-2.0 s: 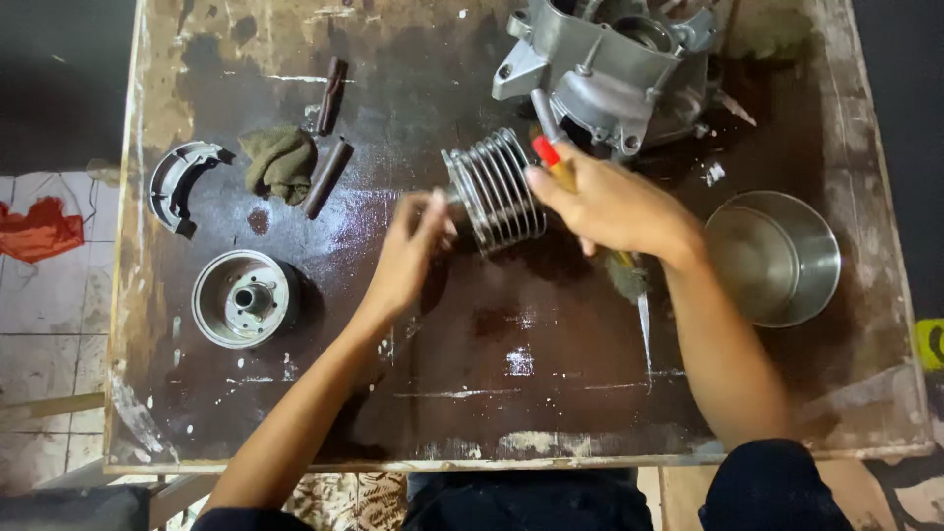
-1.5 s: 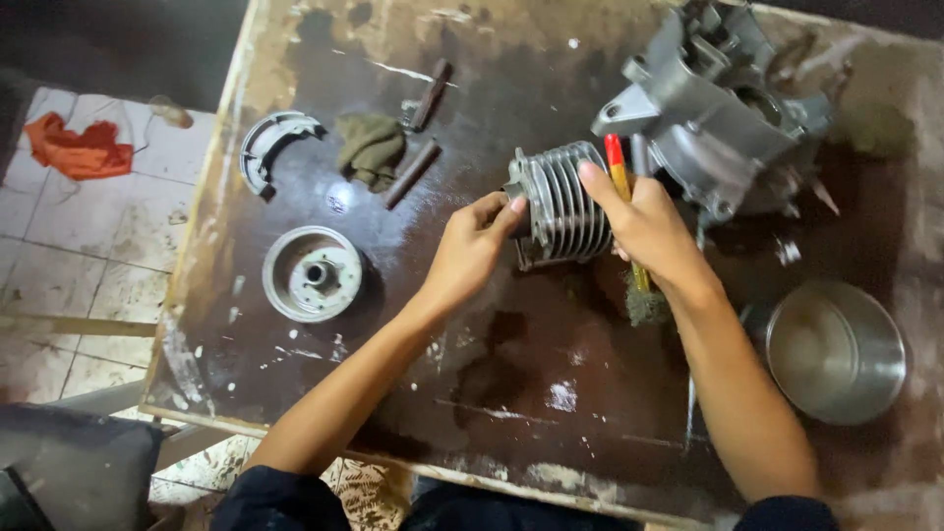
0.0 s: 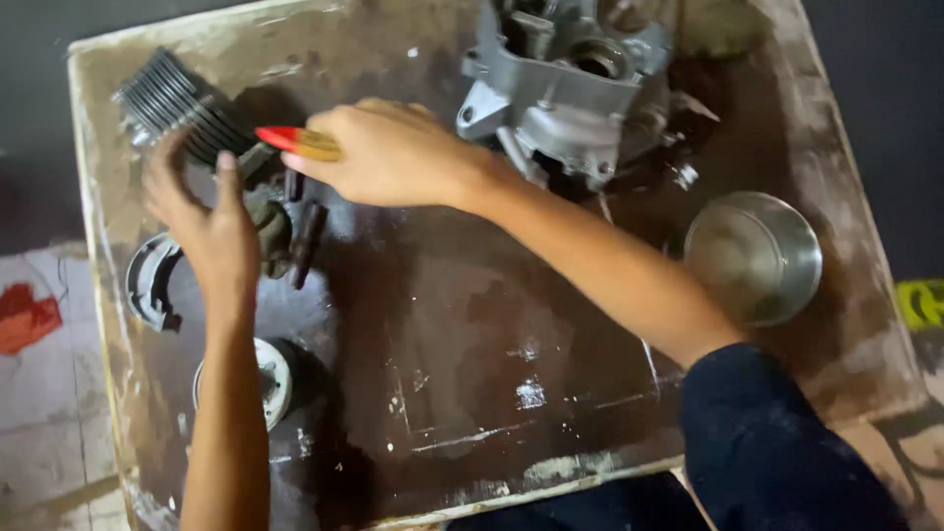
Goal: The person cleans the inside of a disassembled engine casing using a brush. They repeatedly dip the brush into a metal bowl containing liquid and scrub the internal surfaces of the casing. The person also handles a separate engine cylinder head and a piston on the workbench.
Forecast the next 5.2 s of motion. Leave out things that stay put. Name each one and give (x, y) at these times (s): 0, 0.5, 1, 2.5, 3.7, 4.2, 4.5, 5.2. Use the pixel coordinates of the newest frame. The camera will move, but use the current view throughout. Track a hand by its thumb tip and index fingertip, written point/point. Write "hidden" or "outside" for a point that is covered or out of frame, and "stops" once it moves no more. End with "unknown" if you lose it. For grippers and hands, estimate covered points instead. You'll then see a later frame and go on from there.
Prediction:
finned metal engine cylinder: (180, 115) (202, 109) stops
grey engine crankcase half with studs: (572, 81) (566, 67) (573, 90) (431, 149) (504, 178) stops
yellow paintbrush with red tip: (332, 148) (734, 88) (722, 102) (519, 198) (817, 237) (874, 197) (595, 168) (526, 184)
left hand: (227, 159)/(182, 131) (486, 28)/(469, 24) (505, 31)/(508, 31) (340, 163)/(340, 139) (425, 157)/(434, 127) (426, 187)/(410, 148) (425, 202)/(410, 165) (423, 201)/(411, 162)
right hand: (292, 161)/(322, 156) (691, 38)/(710, 67) (679, 48)/(717, 90) (524, 203)/(509, 189) (805, 204)/(822, 230) (871, 157)/(890, 187) (556, 152)/(580, 168) (502, 156)/(520, 176)

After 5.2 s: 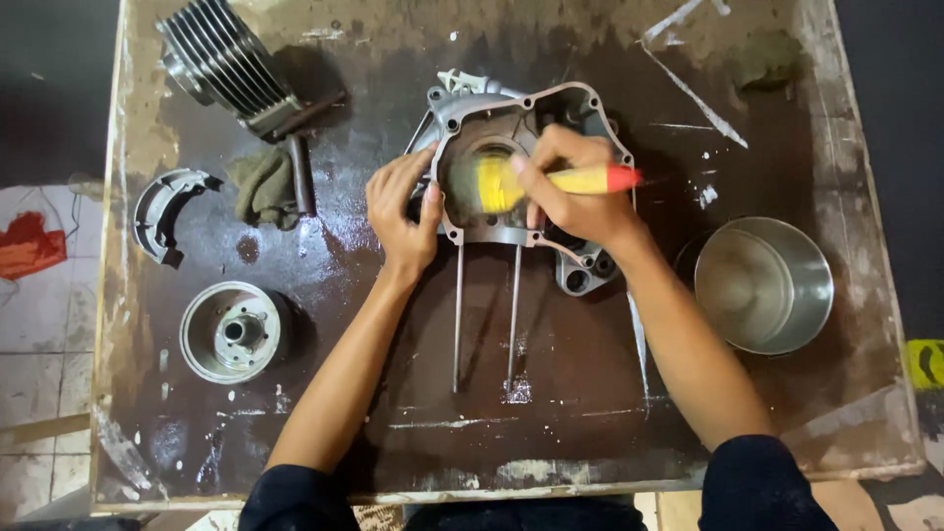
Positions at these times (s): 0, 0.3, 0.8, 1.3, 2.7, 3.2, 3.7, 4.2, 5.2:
yellow paintbrush with red tip: (546, 181) (550, 182) (550, 186) (573, 204) (548, 197) (519, 219) (511, 223) (507, 221) (567, 206)
left hand: (439, 187)/(432, 147) (436, 185)/(430, 149) (436, 184)/(430, 151) (439, 182)/(432, 148) (433, 179)/(427, 152) (427, 176)/(427, 146) (426, 171)/(427, 146) (426, 177)/(427, 146) (423, 170)/(428, 147)
right hand: (525, 150)/(541, 173) (516, 165)/(533, 184) (529, 152)/(546, 177) (556, 166)/(567, 189) (521, 176)/(539, 205) (483, 202)/(502, 220) (482, 209)/(494, 217) (480, 232)/(502, 230) (534, 195)/(556, 214)

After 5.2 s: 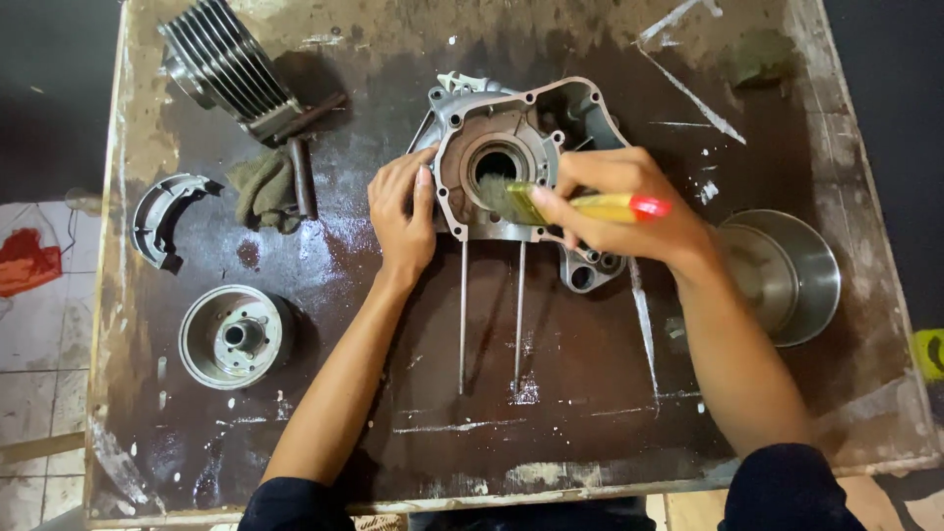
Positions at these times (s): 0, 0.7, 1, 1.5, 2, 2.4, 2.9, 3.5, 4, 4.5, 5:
yellow paintbrush with red tip: (572, 204) (587, 206) (576, 188) (540, 188) (674, 179) (644, 192) (645, 154) (668, 146) (591, 165) (597, 172) (551, 166)
right hand: (540, 194)/(562, 212) (568, 176)/(590, 205) (548, 170)/(568, 188) (518, 172)/(522, 186) (626, 156)/(647, 192) (612, 163)/(634, 192) (611, 130)/(635, 153) (630, 113)/(644, 143) (575, 142)/(588, 173) (581, 135)/(594, 169) (538, 125)/(553, 157)

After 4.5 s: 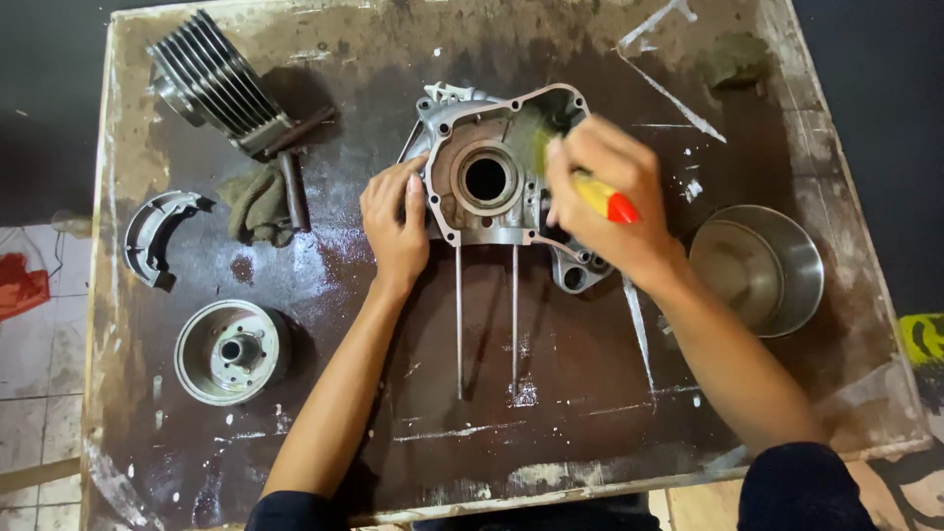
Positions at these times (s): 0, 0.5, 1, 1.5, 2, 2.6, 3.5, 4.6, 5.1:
yellow paintbrush with red tip: (578, 178) (534, 174) (515, 201) (526, 247) (487, 325) (560, 206) (578, 176) (534, 203) (530, 186)
right hand: (561, 144)/(575, 176) (520, 135)/(536, 165) (498, 166)/(510, 193) (499, 217)/(515, 240) (462, 320)/(477, 330) (534, 186)/(549, 207) (552, 154)/(576, 180) (512, 185)/(520, 178) (517, 176)/(514, 158)

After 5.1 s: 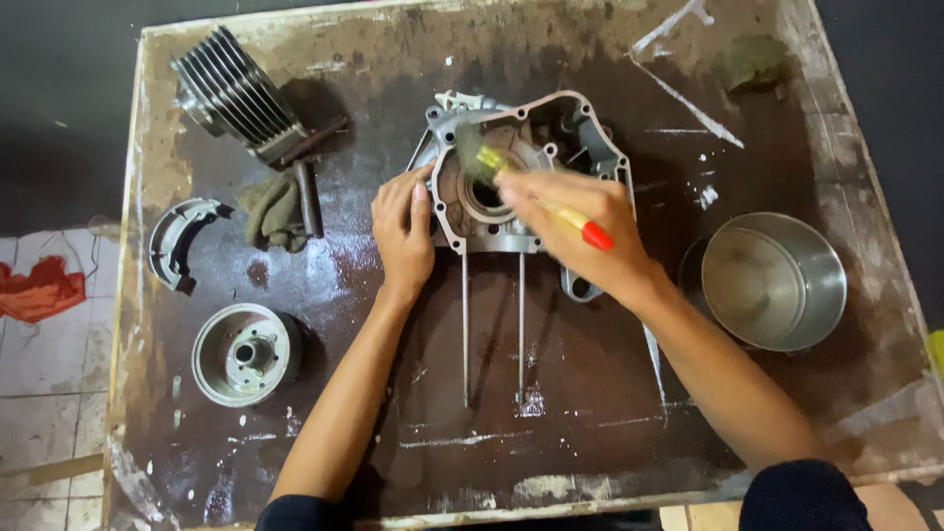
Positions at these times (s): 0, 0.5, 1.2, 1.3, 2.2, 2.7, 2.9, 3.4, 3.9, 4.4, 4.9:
yellow paintbrush with red tip: (534, 192) (524, 196) (506, 218) (503, 234) (547, 188) (555, 194) (557, 186) (544, 203) (717, 208) (840, 278) (679, 215)
right hand: (522, 182)/(518, 164) (511, 196)/(502, 176) (496, 220)/(476, 201) (477, 256)/(458, 238) (525, 176)/(524, 159) (543, 167)/(535, 136) (546, 162)/(538, 140) (531, 169)/(517, 147) (692, 170)/(673, 178) (829, 241)/(827, 265) (632, 204)/(642, 200)

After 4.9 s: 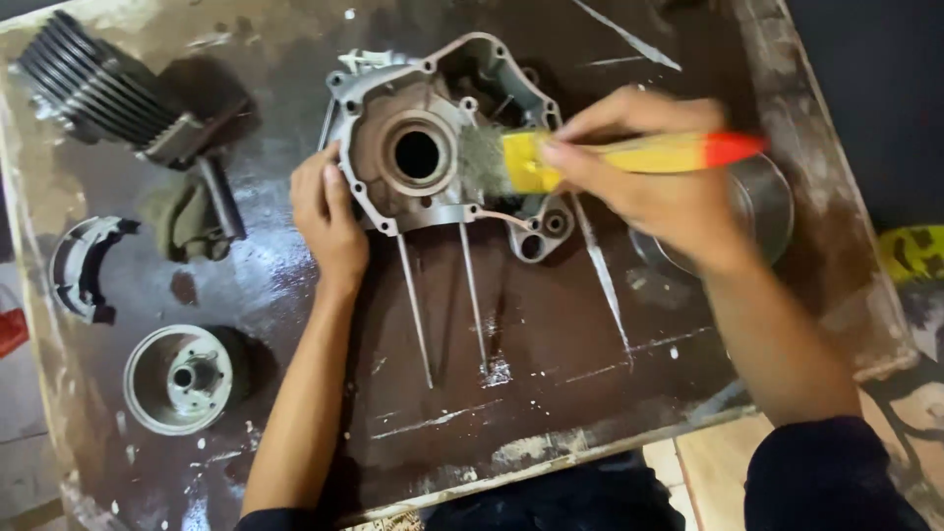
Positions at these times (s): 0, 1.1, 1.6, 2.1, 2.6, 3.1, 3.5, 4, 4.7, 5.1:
yellow paintbrush with red tip: (608, 156) (491, 166) (462, 188) (470, 222) (466, 229) (477, 206) (468, 227) (471, 192) (441, 180) (443, 166)
right hand: (556, 152)/(567, 145) (457, 121)/(488, 144) (422, 176)/(450, 193) (423, 211)/(454, 231) (433, 209)/(460, 230) (442, 185)/(469, 203) (421, 224)/(445, 237) (430, 206)/(448, 215) (426, 184)/(408, 153) (425, 186)/(422, 163)

